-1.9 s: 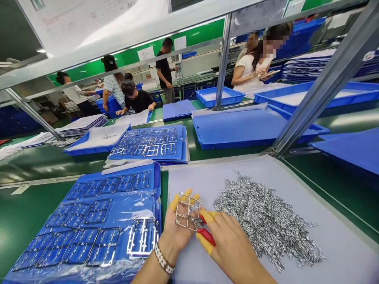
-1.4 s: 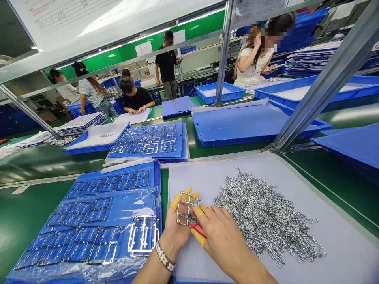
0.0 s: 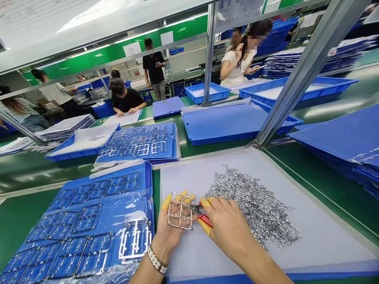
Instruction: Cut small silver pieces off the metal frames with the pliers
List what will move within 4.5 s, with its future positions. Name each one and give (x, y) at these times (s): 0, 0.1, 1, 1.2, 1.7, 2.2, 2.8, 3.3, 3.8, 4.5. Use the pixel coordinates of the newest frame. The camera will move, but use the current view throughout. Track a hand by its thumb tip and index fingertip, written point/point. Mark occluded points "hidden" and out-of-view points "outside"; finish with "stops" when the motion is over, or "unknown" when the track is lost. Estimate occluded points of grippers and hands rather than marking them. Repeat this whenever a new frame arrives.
red-handled cutting pliers: (202, 215) (201, 217) (200, 215) (201, 226) (196, 226) (206, 203) (175, 236) (186, 227) (187, 218) (194, 209)
left hand: (172, 194)/(187, 191) (173, 194)/(188, 193) (174, 195)/(189, 195) (173, 194)/(187, 193) (173, 194)/(187, 193) (193, 213)/(183, 189) (166, 194)/(170, 187) (163, 193)/(175, 187) (166, 196)/(179, 190) (169, 195)/(184, 190)
right hand: (202, 214)/(202, 204) (201, 215)/(200, 203) (209, 213)/(202, 207) (202, 222)/(198, 207) (203, 222)/(195, 211) (197, 207)/(197, 202) (189, 227)/(173, 218) (186, 224)/(182, 210) (187, 220)/(187, 209) (196, 210)/(197, 205)

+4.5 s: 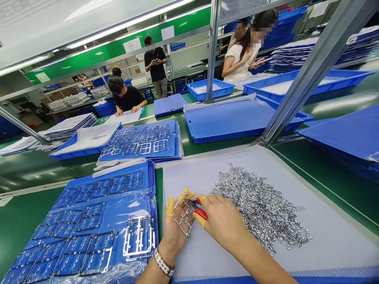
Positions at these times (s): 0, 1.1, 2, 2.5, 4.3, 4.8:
silver metal grid frame: (184, 211) (184, 212) (182, 210) (180, 210) hidden (138, 237)
left hand: (172, 195)/(188, 189) (174, 197)/(186, 190) (170, 195)/(183, 189) (168, 195)/(181, 188) (162, 247)/(154, 207) (143, 192)/(140, 172)
right hand: (200, 209)/(202, 205) (198, 209)/(200, 204) (202, 216)/(204, 211) (206, 215)/(204, 214) unknown

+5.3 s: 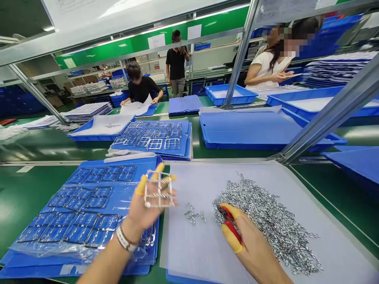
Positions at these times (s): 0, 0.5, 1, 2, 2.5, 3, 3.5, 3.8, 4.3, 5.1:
red-handled cutting pliers: (230, 222) (209, 229) (200, 224) (201, 225) (203, 214) (202, 212) (201, 212) (214, 218) (207, 215) (204, 227)
silver metal grid frame: (159, 189) (195, 210) (192, 208) stops
left hand: (148, 173)/(163, 164) (188, 194)/(199, 190) (186, 194)/(196, 190) (187, 194)/(198, 191) (189, 195)/(199, 194) (189, 196)/(199, 195) (191, 197)/(200, 195) (188, 194)/(203, 196) stops
right hand: (226, 223)/(222, 206) (206, 228)/(205, 210) (199, 223)/(199, 209) (208, 221)/(203, 214) (206, 211)/(205, 205) (209, 210)/(205, 206) (210, 211)/(207, 208) (215, 216)/(216, 208) (216, 215)/(211, 210) (211, 226)/(208, 219)

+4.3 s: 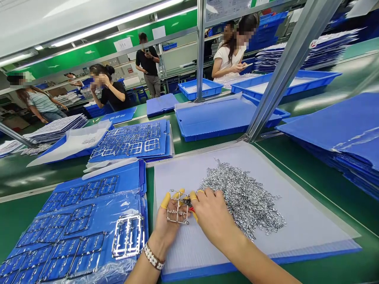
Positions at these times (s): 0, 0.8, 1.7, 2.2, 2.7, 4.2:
red-handled cutting pliers: (191, 207) (190, 219) (199, 196) (173, 225) (180, 212) (185, 203)
silver metal grid frame: (178, 207) (178, 206) (185, 196) (172, 203) (172, 206) (174, 208)
left hand: (171, 192)/(184, 191) (170, 192)/(184, 189) (190, 217)/(176, 186) (158, 192)/(169, 183) (159, 192)/(172, 184) (161, 193)/(176, 187)
right hand: (199, 203)/(194, 200) (195, 216)/(192, 210) (189, 199)/(189, 193) (178, 222)/(169, 213) (180, 213)/(179, 201) (186, 202)/(187, 196)

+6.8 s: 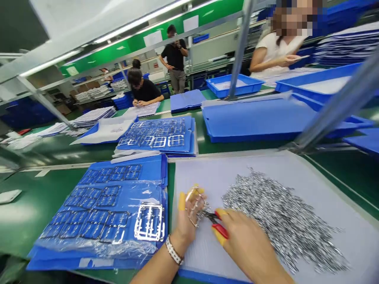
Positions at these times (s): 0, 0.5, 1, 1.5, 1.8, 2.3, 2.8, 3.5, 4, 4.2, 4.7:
red-handled cutting pliers: (217, 222) (219, 221) (221, 220) (223, 218) (231, 227) (213, 227) (212, 226) (217, 217) (212, 214) (212, 213) (216, 216)
silver metal grid frame: (195, 205) (157, 222) (149, 221) stops
silver metal grid frame: (115, 226) (115, 226) (116, 230) (117, 219) (202, 209) (203, 210) (204, 211) (205, 212) stops
left hand: (184, 192)/(198, 187) (168, 233)/(164, 198) (121, 246)/(129, 211) (100, 207)/(124, 183) (187, 185)/(205, 182) (194, 188)/(209, 189) (195, 189)/(210, 189) (196, 189)/(210, 190) (197, 190)/(211, 192) stops

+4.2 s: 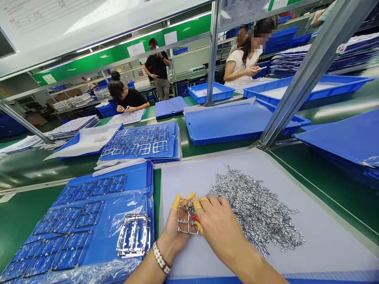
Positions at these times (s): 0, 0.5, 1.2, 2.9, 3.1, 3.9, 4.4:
red-handled cutting pliers: (194, 215) (198, 218) (201, 216) (201, 215) (172, 234) (191, 217) (192, 218)
silver metal grid frame: (188, 216) (189, 217) (190, 216) hidden (182, 207) (181, 210) (182, 211)
right hand: (203, 212)/(196, 204) (205, 213)/(199, 205) (210, 214)/(204, 209) (200, 211)/(195, 201) (185, 228)/(173, 215) (192, 217)/(191, 204) (197, 216)/(194, 207)

